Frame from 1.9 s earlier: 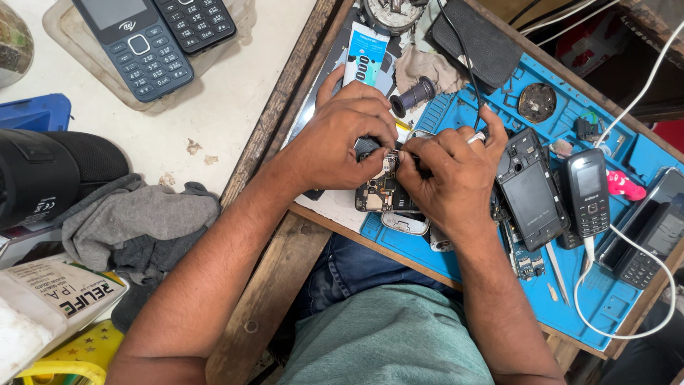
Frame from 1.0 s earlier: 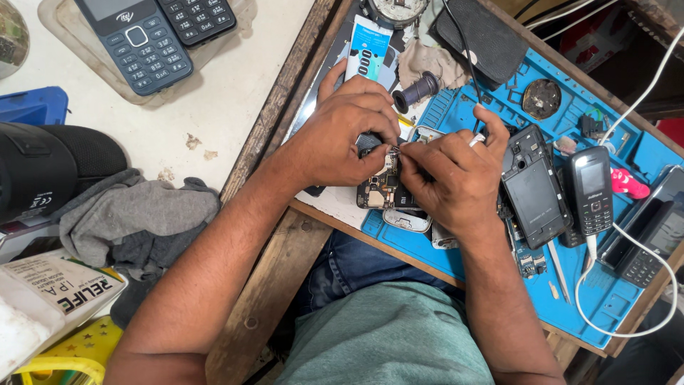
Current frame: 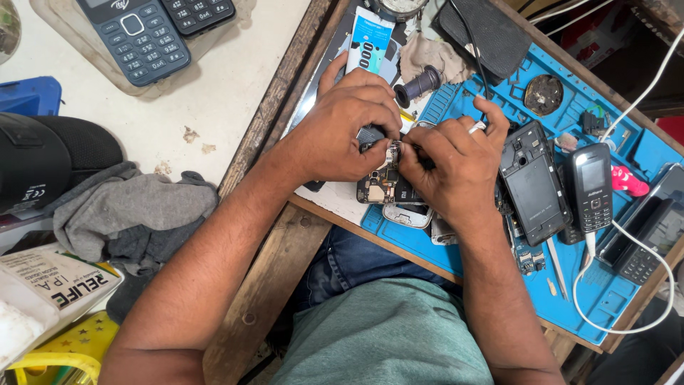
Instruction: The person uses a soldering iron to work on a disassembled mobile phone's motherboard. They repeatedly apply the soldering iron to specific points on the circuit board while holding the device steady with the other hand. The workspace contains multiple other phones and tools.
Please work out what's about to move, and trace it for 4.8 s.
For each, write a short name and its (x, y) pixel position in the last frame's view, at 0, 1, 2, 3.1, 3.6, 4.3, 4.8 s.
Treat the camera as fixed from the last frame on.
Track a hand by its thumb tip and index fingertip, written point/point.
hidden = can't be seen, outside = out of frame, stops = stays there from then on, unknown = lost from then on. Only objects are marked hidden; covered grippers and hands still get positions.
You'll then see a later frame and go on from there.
left hand: (383, 148)/(390, 142) (404, 149)/(398, 143) (396, 144)/(397, 139) (394, 144)/(396, 139) (386, 156)/(387, 146) (386, 148)/(387, 145) (385, 148)/(387, 143)

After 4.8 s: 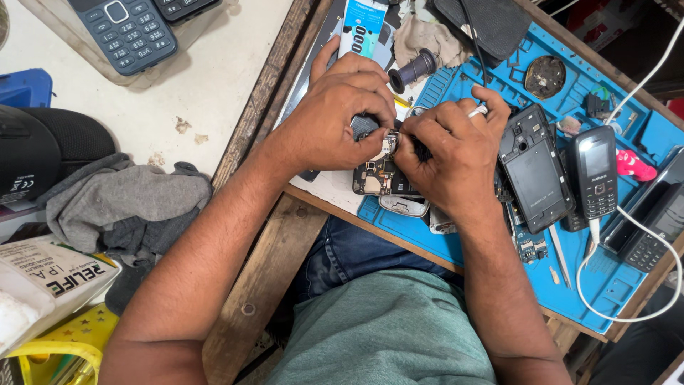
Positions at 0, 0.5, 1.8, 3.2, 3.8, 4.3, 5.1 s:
right hand: (402, 136)/(407, 136) (403, 137)/(407, 136) (401, 135)/(406, 135) (400, 154)/(407, 140) (382, 200)/(403, 135) (389, 207)/(403, 129) (404, 145)/(408, 130)

